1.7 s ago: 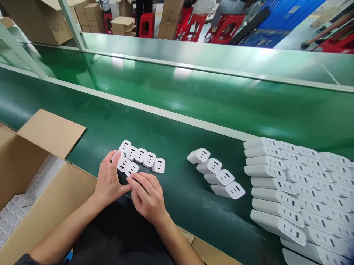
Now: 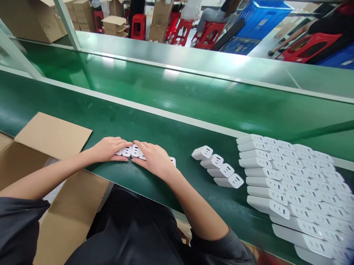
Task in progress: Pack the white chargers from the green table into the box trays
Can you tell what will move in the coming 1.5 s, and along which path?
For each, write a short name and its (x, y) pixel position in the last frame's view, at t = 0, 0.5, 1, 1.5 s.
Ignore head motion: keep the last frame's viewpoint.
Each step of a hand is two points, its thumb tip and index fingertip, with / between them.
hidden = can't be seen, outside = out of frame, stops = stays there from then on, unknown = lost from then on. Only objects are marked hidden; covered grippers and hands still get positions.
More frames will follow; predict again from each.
left hand: (128, 160)/(131, 145) (151, 166)/(151, 143) (157, 165)/(156, 152) (148, 166)/(154, 144)
right hand: (134, 159)/(135, 143) (160, 173)/(159, 148) (166, 171)/(163, 155) (163, 173)/(161, 153)

